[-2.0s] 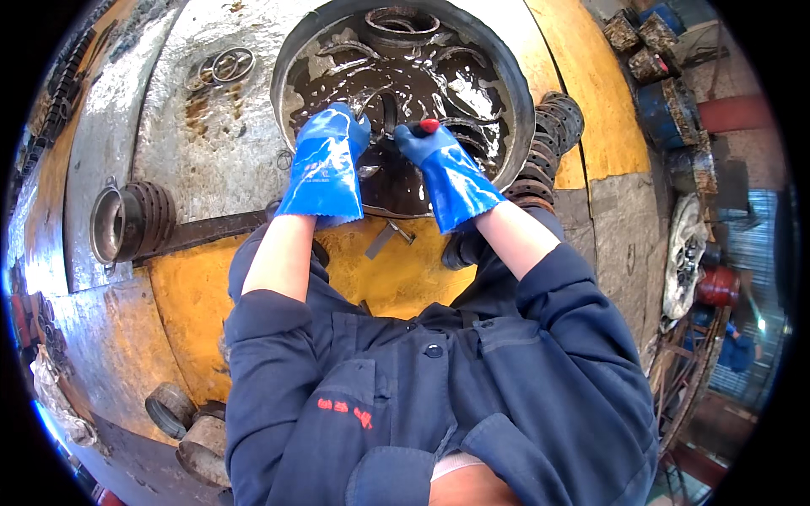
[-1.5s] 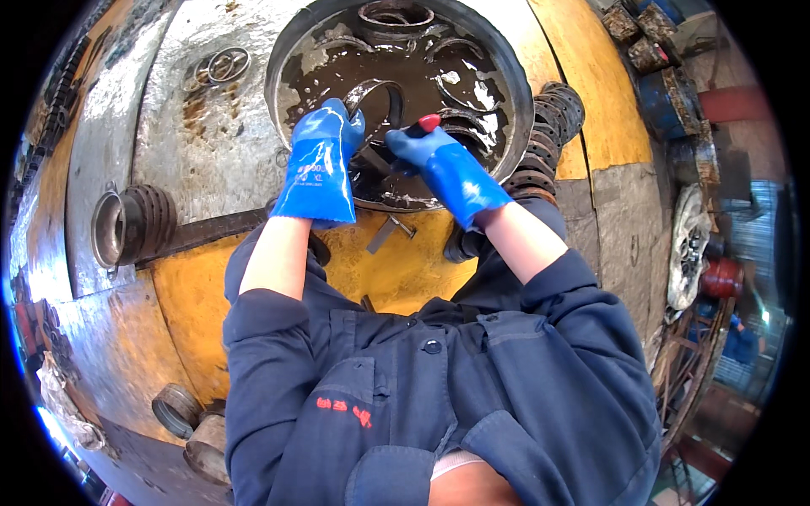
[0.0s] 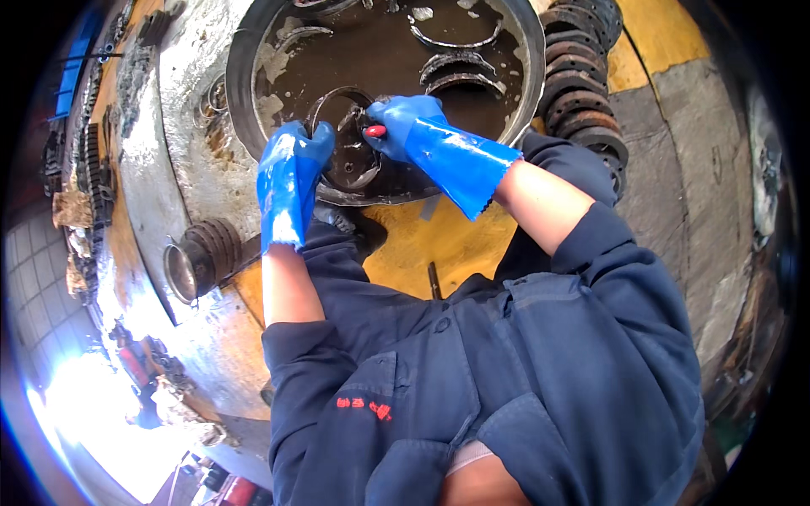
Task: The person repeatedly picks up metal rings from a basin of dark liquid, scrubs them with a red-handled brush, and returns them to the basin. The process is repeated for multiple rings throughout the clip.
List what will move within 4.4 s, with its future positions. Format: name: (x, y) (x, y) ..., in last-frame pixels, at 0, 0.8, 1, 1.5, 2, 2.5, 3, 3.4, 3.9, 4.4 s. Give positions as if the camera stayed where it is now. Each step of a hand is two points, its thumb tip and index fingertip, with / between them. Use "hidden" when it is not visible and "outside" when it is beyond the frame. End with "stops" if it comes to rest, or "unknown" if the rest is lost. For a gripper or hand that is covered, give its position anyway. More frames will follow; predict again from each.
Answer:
metal ring: (344, 134) (344, 150) (352, 148) (344, 151) (352, 138) (324, 134) (336, 138) (338, 133) (326, 127) (346, 148)
red-handled brush: (367, 128) (355, 153) (377, 135) (366, 137) (396, 126) (377, 103) (345, 89) (399, 77) (365, 144) (359, 137)
left hand: (323, 126)/(308, 150) (354, 117)/(323, 129) (364, 129)/(333, 149) (349, 127)/(330, 132) (350, 139)/(327, 154) (291, 134)/(296, 147) (311, 134)/(315, 146) (310, 138)/(314, 156) (302, 131)/(298, 158) (320, 135)/(317, 154)
right hand: (370, 140)/(378, 125) (367, 175)/(377, 169) (372, 156)/(374, 158) (371, 166)/(372, 161) (394, 163)/(372, 161) (369, 104)/(378, 98) (323, 97)/(324, 108) (388, 67)/(392, 77) (363, 158)/(360, 149) (358, 145)/(345, 123)

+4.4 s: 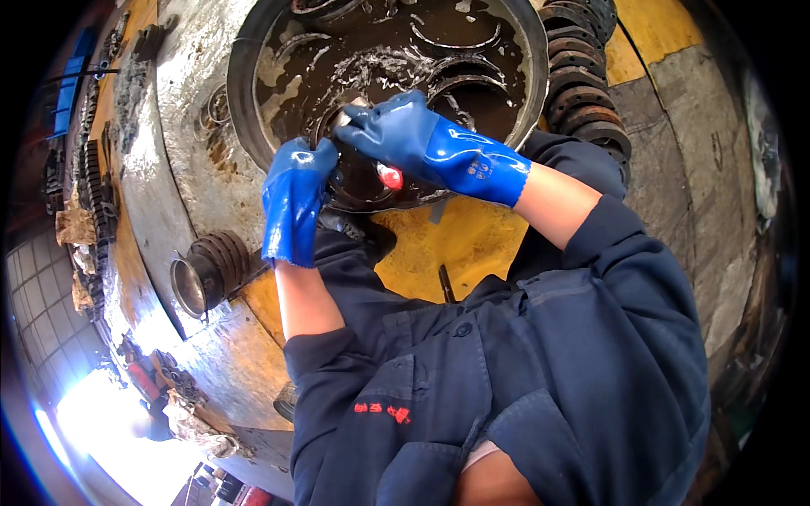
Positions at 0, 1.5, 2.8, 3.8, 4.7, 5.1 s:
red-handled brush: (367, 143) (384, 134) (389, 128) (364, 158) (362, 155) (374, 152)
left hand: (328, 142)/(324, 161) (332, 139)/(324, 159) (335, 142)/(328, 160) (357, 126)/(334, 139) (369, 141)/(350, 162) (343, 148)/(338, 165)
right hand: (367, 151)/(352, 129) (390, 146)/(389, 136) (384, 141)/(398, 131) (381, 180)/(384, 171) (387, 185)/(384, 172) (393, 178)/(396, 168)

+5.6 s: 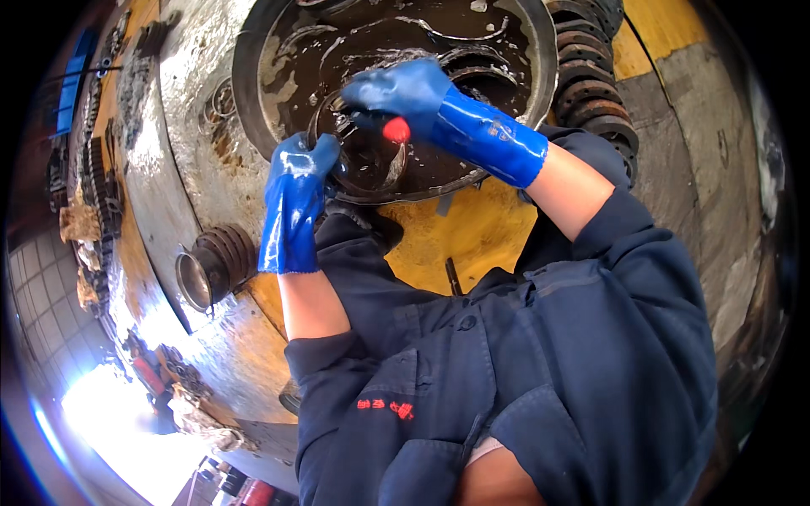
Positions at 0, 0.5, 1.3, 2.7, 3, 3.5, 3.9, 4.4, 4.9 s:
metal ring: (357, 142) (349, 124) (392, 124) (380, 135) (379, 137) (379, 142) (381, 138) (382, 136) (388, 135)
red-handled brush: (372, 120) (406, 121) (446, 81) (431, 94) (432, 106) (431, 111) (401, 161) (443, 101) (405, 184)
left hand: (330, 141)/(334, 158) (337, 127)/(325, 141) (366, 157)/(356, 134) (375, 134)/(387, 115) (356, 118)/(371, 117) (339, 102)/(376, 113) (334, 111)/(367, 123) (334, 111)/(365, 123) (340, 110)/(369, 125)
right hand: (367, 114)/(346, 98) (391, 129)/(407, 126) (434, 87)/(444, 88) (413, 102)/(424, 110) (416, 109)/(427, 119) (424, 123)/(424, 114) (387, 168)/(390, 151) (431, 108)/(447, 108) (395, 177)/(384, 164)

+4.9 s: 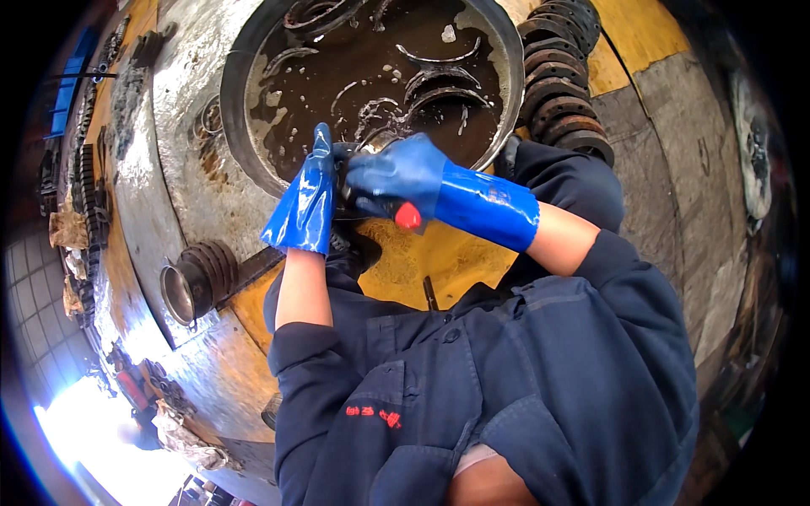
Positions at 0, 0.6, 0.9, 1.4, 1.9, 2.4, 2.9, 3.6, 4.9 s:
metal ring: (364, 154) (358, 160) (364, 159) (360, 158) (372, 154) (345, 147) (329, 147) (336, 140) (306, 130)
red-handled brush: (377, 200) (381, 180) (405, 123) (398, 137) (425, 121) (407, 133) (362, 135) (398, 105) (414, 88)
left hand: (320, 130)/(347, 144) (321, 128)/(347, 144) (320, 130)/(346, 146) (328, 128)/(351, 147) (355, 135)/(361, 155) (332, 155)/(317, 145) (340, 156)/(322, 139) (333, 158)/(318, 148) (278, 159)/(266, 162)
right hand: (368, 193)/(358, 181) (370, 175)/(363, 163) (398, 120)/(400, 110) (388, 136)/(389, 130) (407, 120)/(416, 130) (404, 136)/(419, 137) (354, 135)/(352, 124) (386, 111)/(394, 114) (401, 81)/(398, 90)

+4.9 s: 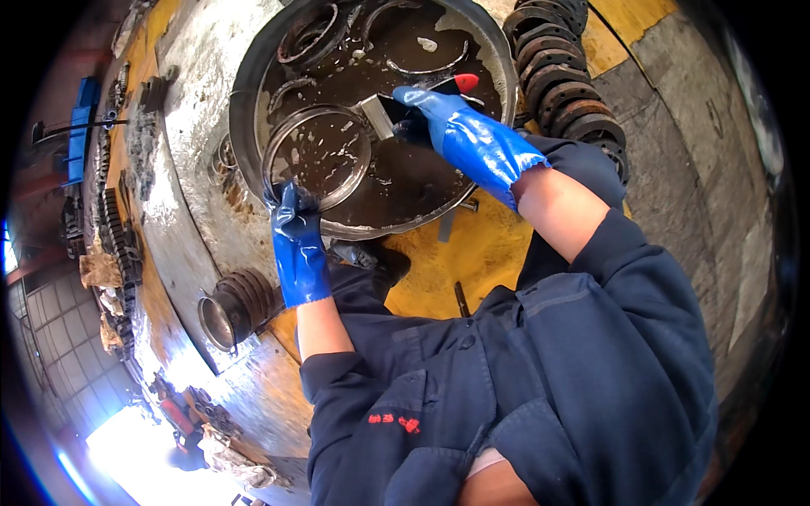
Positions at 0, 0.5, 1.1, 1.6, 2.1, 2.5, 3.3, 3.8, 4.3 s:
metal ring: (316, 158) (307, 152) (347, 160) (350, 166) (370, 179) (367, 171) (331, 154) (339, 168) (320, 164)
red-handled brush: (411, 102) (403, 153) (363, 122) (408, 121) (371, 136) (394, 219) (392, 144) (409, 100) (395, 137)
left hand: (294, 189)/(283, 193) (277, 176)/(282, 193) (339, 164)/(333, 169) (332, 171)/(331, 168) (327, 157)/(359, 163) (314, 163)/(360, 163) (281, 169)/(291, 152) (285, 174)/(286, 171) (266, 180)/(281, 168)
right hand: (397, 99)/(396, 107) (388, 151)/(394, 155) (353, 127)/(336, 115) (391, 118)/(406, 122) (357, 141)/(364, 137) (404, 224)/(392, 206) (373, 143)/(374, 147) (409, 117)/(421, 121) (387, 135)/(383, 140)

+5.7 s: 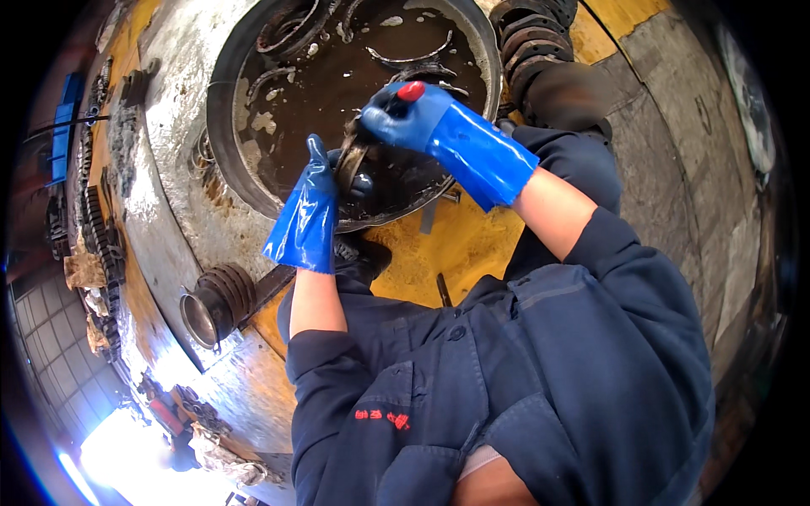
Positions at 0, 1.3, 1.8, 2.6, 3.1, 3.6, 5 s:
metal ring: (353, 157) (323, 155) (305, 159) (284, 137) (288, 136) stops
red-handled brush: (385, 109) (385, 106) (327, 144) (384, 128) (381, 106) (371, 113) (431, 134)
left hand: (310, 141)/(334, 145) (297, 171)/(285, 169) (297, 165)/(283, 163) (266, 166)/(272, 158) (273, 166)/(283, 157) (267, 161)/(284, 161) (266, 149)/(273, 154)
right hand: (366, 118)/(373, 119) (376, 105)/(389, 107) (321, 144)/(316, 127) (370, 117)/(369, 134) (358, 110)/(361, 122) (358, 115)/(356, 108) (413, 145)/(430, 137)

